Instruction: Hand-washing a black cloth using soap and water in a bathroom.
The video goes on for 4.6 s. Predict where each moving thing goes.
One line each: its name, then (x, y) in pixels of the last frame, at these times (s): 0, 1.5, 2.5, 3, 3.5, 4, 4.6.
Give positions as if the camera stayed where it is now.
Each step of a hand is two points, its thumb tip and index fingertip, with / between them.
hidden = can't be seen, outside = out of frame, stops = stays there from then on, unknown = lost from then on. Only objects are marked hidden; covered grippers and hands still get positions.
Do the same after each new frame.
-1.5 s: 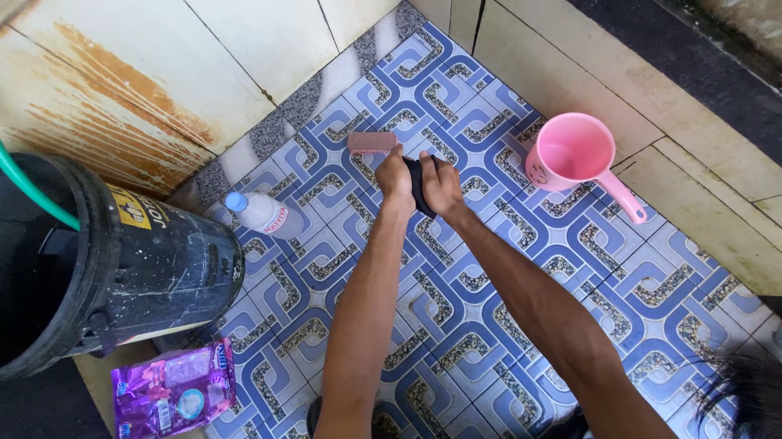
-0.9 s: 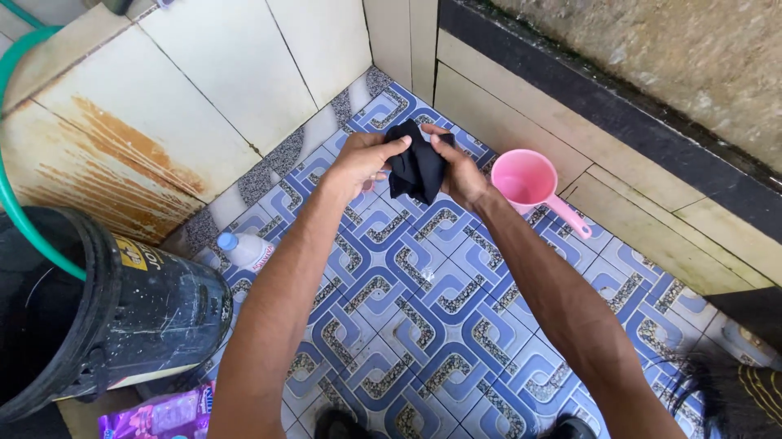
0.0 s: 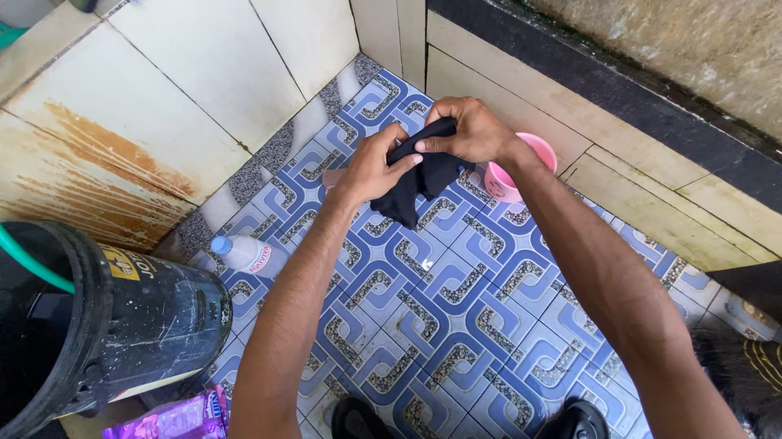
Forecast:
black cloth: (418, 173) (590, 284) (575, 285) stops
pink plastic water dipper: (525, 166) (525, 166) (486, 188) (331, 247) (247, 315) (241, 323) (241, 323)
clear plastic bottle: (250, 256) (250, 256) (250, 256) (250, 256) (250, 256) (250, 256) (282, 234)
blue bottle cap: (220, 245) (220, 245) (220, 245) (220, 245) (220, 245) (220, 245) (249, 224)
left hand: (417, 157)/(406, 144) (565, 258)/(541, 251) (415, 223)/(398, 215) (289, 282)/(273, 286) (199, 318)/(203, 326) (197, 284)/(177, 279) (243, 231)/(223, 227)
right hand: (420, 148)/(431, 136) (662, 259)/(667, 253) (511, 230)/(512, 212) (380, 261)/(365, 245) (291, 313)/(271, 304) (241, 284)/(237, 238) (268, 264)/(250, 222)

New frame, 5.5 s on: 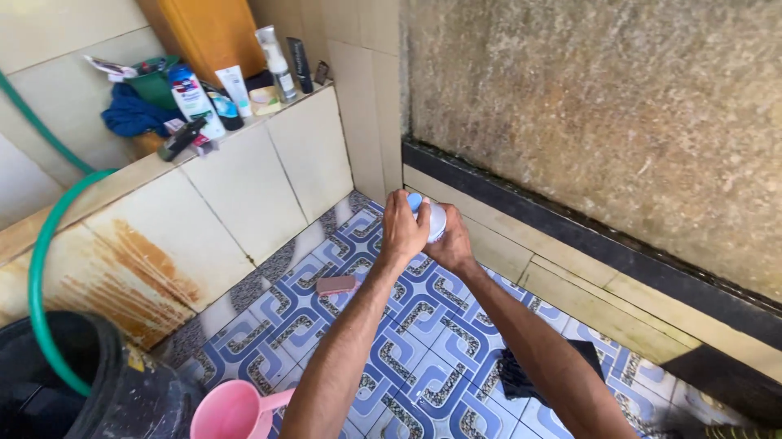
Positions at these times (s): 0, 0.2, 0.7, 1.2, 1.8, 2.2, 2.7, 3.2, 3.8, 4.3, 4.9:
clear plastic bottle: (434, 222) (457, 224) (473, 241) (477, 251) (526, 294) (527, 294) (525, 288) (520, 290) (511, 279) (519, 281) (494, 262)
blue bottle cap: (414, 201) (437, 200) (459, 217) hidden hidden hidden hidden hidden hidden hidden (472, 236)
left hand: (426, 200)/(410, 196) (452, 198)/(438, 196) (473, 210)/(464, 206) (478, 218)/(460, 219) (453, 241)/(447, 245) (443, 245)/(437, 250) (439, 242)/(433, 247) (434, 239)/(427, 243) (450, 236)/(444, 238) (453, 237)/(445, 243) (482, 232)/(476, 231)
right hand: (413, 240)/(435, 209) (439, 243)/(461, 208) (468, 263)/(473, 217) (474, 270)/(480, 226) (510, 288)/(513, 253) (513, 287)/(515, 254) (511, 285)/(513, 251) (504, 287)/(504, 253) (496, 277)/(498, 242) (504, 279)/(505, 244) (494, 277)/(497, 234)

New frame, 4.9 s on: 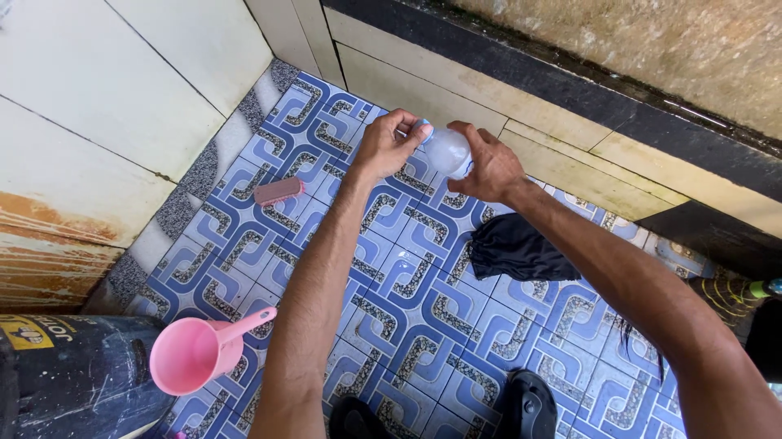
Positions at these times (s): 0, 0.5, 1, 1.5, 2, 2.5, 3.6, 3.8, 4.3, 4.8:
clear plastic bottle: (452, 155) (464, 171) (463, 184) (426, 147) (289, 200) (225, 231) hidden hidden (209, 243) (209, 243)
blue bottle cap: (422, 128) (429, 138) (444, 141) (408, 126) (263, 189) (198, 220) hidden hidden (171, 234) (171, 234)
left hand: (430, 128)/(423, 125) (440, 147)/(427, 134) (444, 162)/(452, 118) (420, 163)/(403, 118) (280, 219)/(261, 189) (210, 241)/(196, 220) (200, 218)/(180, 204) (236, 212)/(219, 194) (296, 183)/(282, 159) (275, 194)/(267, 166)
right hand: (450, 188)/(452, 126) (458, 203)/(447, 142) (462, 211)/(445, 159) (421, 187)/(417, 129) (290, 234)/(273, 183) (216, 259)/(208, 216) (271, 233)/(264, 186) (310, 213)/(308, 166) (370, 170)/(377, 127) (311, 192)/(312, 161)

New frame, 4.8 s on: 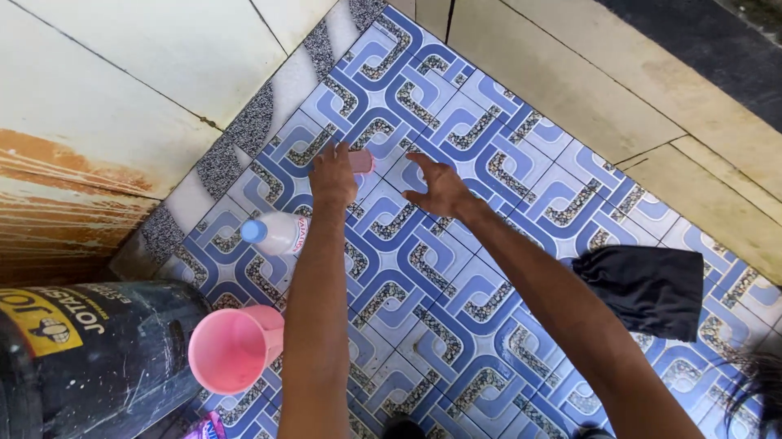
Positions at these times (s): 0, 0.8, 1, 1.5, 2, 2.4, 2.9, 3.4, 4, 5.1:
pink scrub brush: (356, 162) (471, 212) (504, 243) (509, 236) (511, 148) (493, 175) (469, 254) (470, 234) (464, 169) (435, 220)
left hand: (351, 183)/(344, 146) (456, 230)/(457, 204) (495, 256)/(497, 235) (503, 254)/(511, 234) (498, 165)/(500, 150) (486, 190)/(488, 176) (453, 278)/(465, 255) (471, 266)/(463, 232) (460, 203)/(454, 165) (436, 251)/(428, 220)
right hand: (404, 197)/(409, 154) (488, 223)/(492, 179) (515, 263)/(513, 231) (524, 253)/(520, 236) (520, 162)/(522, 149) (504, 190)/(501, 176) (487, 276)/(474, 263) (486, 252)/(471, 234) (477, 185)/(464, 171) (453, 234)/(438, 220)

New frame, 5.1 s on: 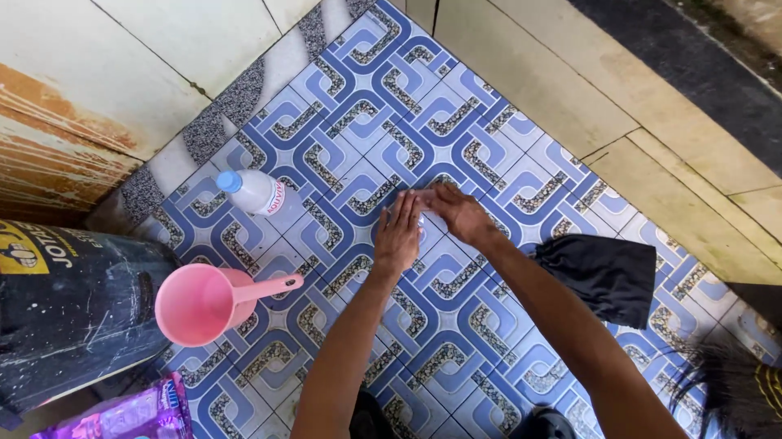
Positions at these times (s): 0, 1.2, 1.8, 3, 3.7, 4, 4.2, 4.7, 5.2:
black cloth: (599, 278) (599, 278) (599, 278) (599, 278) (599, 278) (599, 278) (599, 278) (599, 278) (621, 279)
pink scrub brush: (423, 199) (550, 150) (548, 200) (510, 182) (373, 230) (348, 249) stops
left hand: (421, 228)/(416, 198) (526, 186)/(552, 145) (529, 228)/(551, 194) (495, 207)/(515, 170) (363, 242)/(363, 222) (333, 258)/(330, 240) (359, 265)/(354, 223) (514, 223)/(522, 191) (592, 256)/(585, 235)
right hand: (439, 213)/(425, 198) (566, 169)/(568, 154) (560, 220)/(561, 203) (520, 196)/(522, 178) (386, 247)/(373, 225) (361, 264)/(347, 248) (381, 251)/(371, 230) (566, 227)/(572, 203) (658, 273)/(684, 267)

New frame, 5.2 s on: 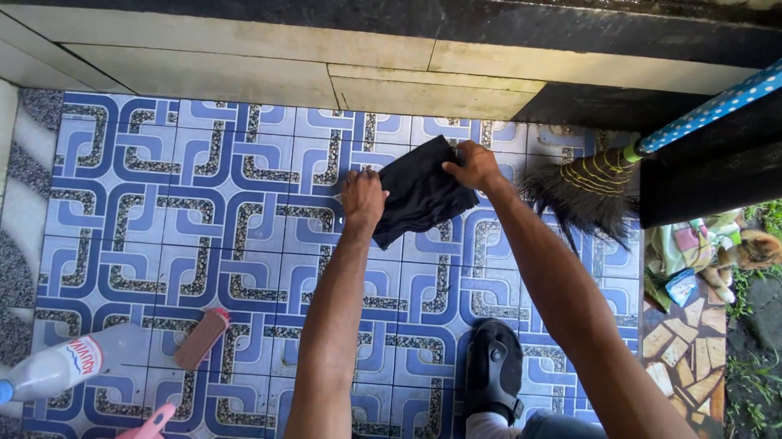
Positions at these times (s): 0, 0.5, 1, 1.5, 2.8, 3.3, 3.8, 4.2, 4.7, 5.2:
black cloth: (422, 191) (379, 172) (303, 213) (302, 211) (224, 186) (292, 260) (242, 209) (193, 166) (204, 175) (285, 236)
left hand: (388, 191)/(372, 178) (331, 171)/(321, 172) (246, 221)/(233, 219) (307, 233)/(289, 214) (227, 202)/(200, 183) (296, 279)/(270, 257) (247, 229)/(217, 204) (199, 184)/(167, 159) (212, 195)/(182, 172) (288, 255)/(260, 231)
right hand: (444, 165)/(460, 145) (405, 139)/(406, 138) (325, 178)/(327, 165) (310, 231)/(291, 213) (229, 201)/(210, 179) (300, 280)/(278, 253) (244, 231)/(225, 205) (194, 186)/(175, 160) (206, 197)/(189, 173) (286, 258)/(268, 232)

